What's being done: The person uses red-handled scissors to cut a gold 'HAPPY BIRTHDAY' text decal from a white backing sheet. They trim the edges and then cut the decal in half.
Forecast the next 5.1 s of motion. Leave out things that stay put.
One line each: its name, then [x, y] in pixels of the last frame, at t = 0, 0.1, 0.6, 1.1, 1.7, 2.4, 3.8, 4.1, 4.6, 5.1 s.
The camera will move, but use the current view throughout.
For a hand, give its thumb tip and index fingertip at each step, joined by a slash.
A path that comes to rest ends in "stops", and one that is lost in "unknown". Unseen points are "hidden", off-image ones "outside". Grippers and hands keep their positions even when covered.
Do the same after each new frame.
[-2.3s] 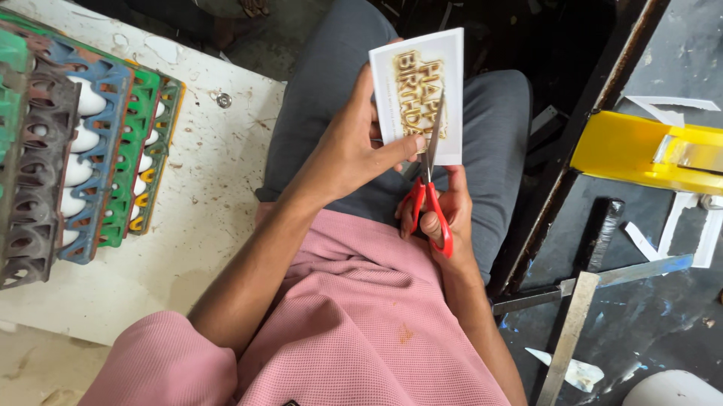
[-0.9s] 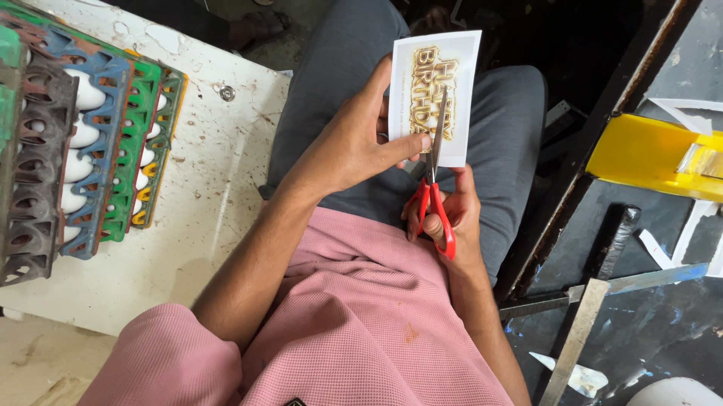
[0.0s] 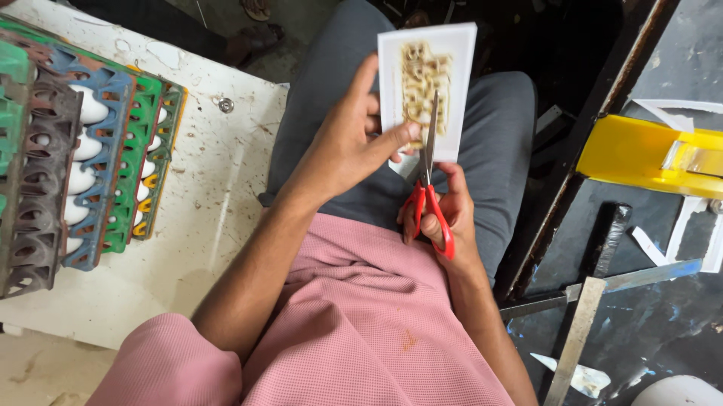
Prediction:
red-handled scissors: [426, 179] [425, 185] [422, 186] [415, 190] [411, 194] [407, 192] [407, 195] [408, 192] [418, 186] [415, 186]
white sheet with gold HAPPY BIRTHDAY text: [425, 94] [407, 68] [400, 76] [431, 113] [427, 116] [424, 117] [424, 124] [426, 119] [443, 119] [437, 120]
left hand: [414, 124]/[389, 51] [403, 107]/[364, 36] [368, 102]/[354, 40] [401, 119]/[402, 83] [395, 106]/[400, 84] [397, 99]/[400, 83] [383, 106]/[399, 87] [383, 106]/[401, 85] [400, 114]/[417, 86] [394, 112]/[411, 85]
right hand: [426, 223]/[429, 159] [425, 230]/[426, 160] [423, 235]/[406, 187] [412, 239]/[399, 200] [408, 243]/[398, 203] [406, 240]/[395, 203] [411, 242]/[396, 205] [413, 240]/[397, 203] [426, 238]/[402, 200] [419, 235]/[400, 199]

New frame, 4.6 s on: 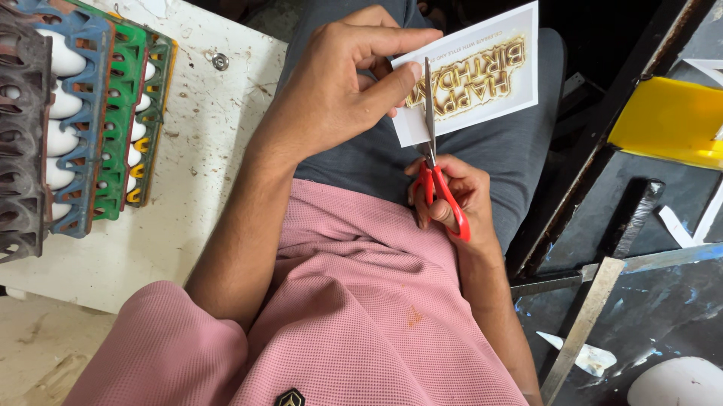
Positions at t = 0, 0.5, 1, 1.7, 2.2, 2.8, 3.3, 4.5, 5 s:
red-handled scissors: [432, 156] [427, 156] [425, 160] [424, 159] [427, 159] [503, 141] [516, 106] [496, 117] [479, 159]
white sheet with gold HAPPY BIRTHDAY text: [467, 76] [459, 77] [454, 84] [452, 82] [455, 100] [449, 25] [432, 51] [445, 27] [488, 57]
left hand: [416, 69]/[438, 34] [409, 66]/[431, 34] [405, 76]/[424, 39] [405, 76]/[422, 40] [399, 76]/[393, 84] [410, 47]/[405, 15] [431, 104]/[426, 91] [443, 52]/[417, 18] [475, 98]/[455, 45]
right hand: [439, 213]/[412, 170] [430, 210]/[410, 170] [434, 217]/[409, 174] [429, 213]/[409, 172] [427, 212]/[412, 172] [469, 184]/[461, 141] [453, 124]/[498, 98] [476, 159]/[462, 125] [466, 207]/[444, 168]

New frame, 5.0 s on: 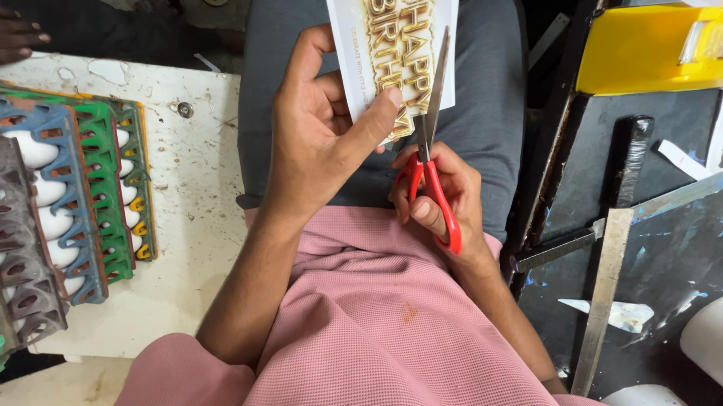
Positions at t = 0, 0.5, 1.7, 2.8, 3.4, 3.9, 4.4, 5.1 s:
red-handled scissors: [425, 150] [429, 150] [428, 153] [412, 173] [418, 166] [419, 166] [422, 166] [424, 172]
white sheet with gold HAPPY BIRTHDAY text: [395, 51] [402, 65] [415, 70] [422, 80] [431, 74] [435, 73] [442, 78] [443, 82]
left hand: [393, 95]/[361, 47] [402, 101]/[365, 62] [401, 99]/[365, 41] [388, 90]/[371, 49] [392, 90]/[380, 44] [395, 90]/[383, 49] stops
right hand: [416, 204]/[399, 164] [420, 207]/[404, 164] [420, 216]/[405, 168] [423, 235]/[393, 184] [432, 229]/[395, 180] [439, 230]/[397, 178] [447, 231]/[396, 177] [449, 235]/[396, 180]

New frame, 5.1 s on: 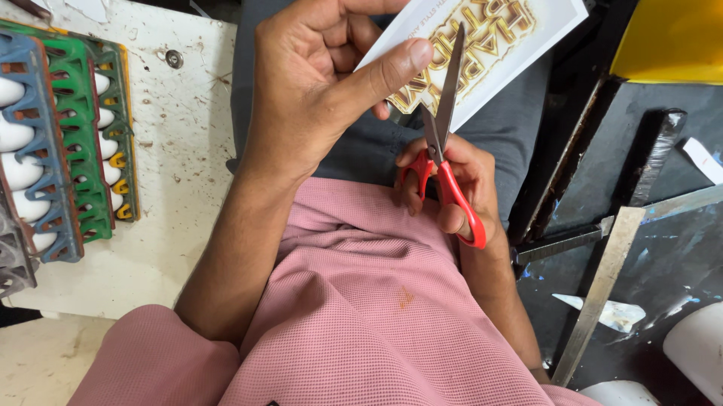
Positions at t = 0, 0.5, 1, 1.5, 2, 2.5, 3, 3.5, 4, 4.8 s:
red-handled scissors: [437, 150] [431, 159] [429, 157] [428, 154] [423, 148] [420, 144] [443, 130] [508, 49] [494, 3] [492, 9]
white sheet with gold HAPPY BIRTHDAY text: [474, 45] [468, 57] [461, 58] [457, 56] [454, 54] [445, 51] outside outside outside outside
left hand: [416, 50]/[411, 2] [414, 62]/[409, 17] [416, 61]/[408, 16] [416, 57]/[408, 19] [407, 53]/[401, 21] [401, 50]/[395, 22] [379, 17]/outside [380, 39]/[352, 13] [376, 58]/[352, 45] [340, 51]/[318, 20]
right hand: [461, 222]/[404, 158] [450, 238]/[402, 164] [451, 232]/[400, 164] [447, 231]/[401, 164] [443, 222]/[402, 163] [431, 213]/[400, 159] [427, 189]/[412, 136] [424, 80]/[483, 38] [405, 48]/[468, 3] [421, 44]/[462, 13]

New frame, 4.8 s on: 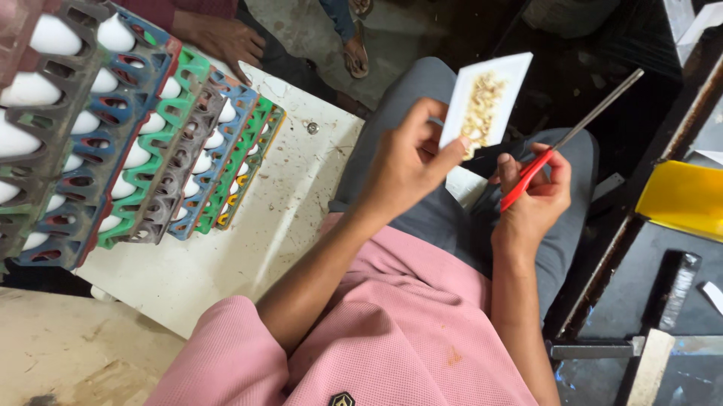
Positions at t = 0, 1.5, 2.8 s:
red-handled scissors: [554, 148] [540, 141] [546, 149]
left hand: [463, 141]/[453, 123] [476, 127]/[471, 96] [479, 131]/[474, 105]
right hand: [501, 157]/[532, 146] [511, 145]/[508, 144] [521, 155]/[516, 151]

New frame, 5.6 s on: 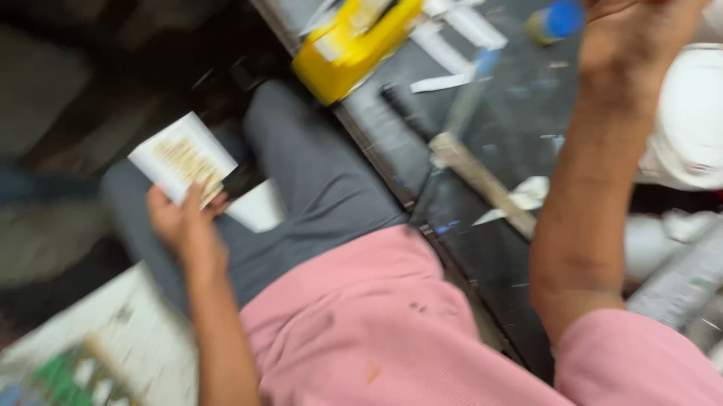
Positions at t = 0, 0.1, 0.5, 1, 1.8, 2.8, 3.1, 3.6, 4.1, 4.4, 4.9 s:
red-handled scissors: hidden [539, 13] [238, 152] [206, 187] [203, 178] [206, 178] [203, 179] stops
white sheet with gold HAPPY BIRTHDAY text: [184, 164] [182, 162] [163, 164] [149, 170] [152, 172] [149, 173] [149, 174] [145, 160] [148, 157] stops
left hand: [201, 181]/[180, 172] [198, 180]/[180, 172] [177, 189]/[160, 176] [157, 188]/[124, 179] [173, 179]/[146, 173] [174, 180]/[147, 172] [173, 179]/[144, 173] [164, 177]/[121, 174] [174, 177]/[120, 168] [174, 179]/[120, 166] [175, 178]/[123, 163]

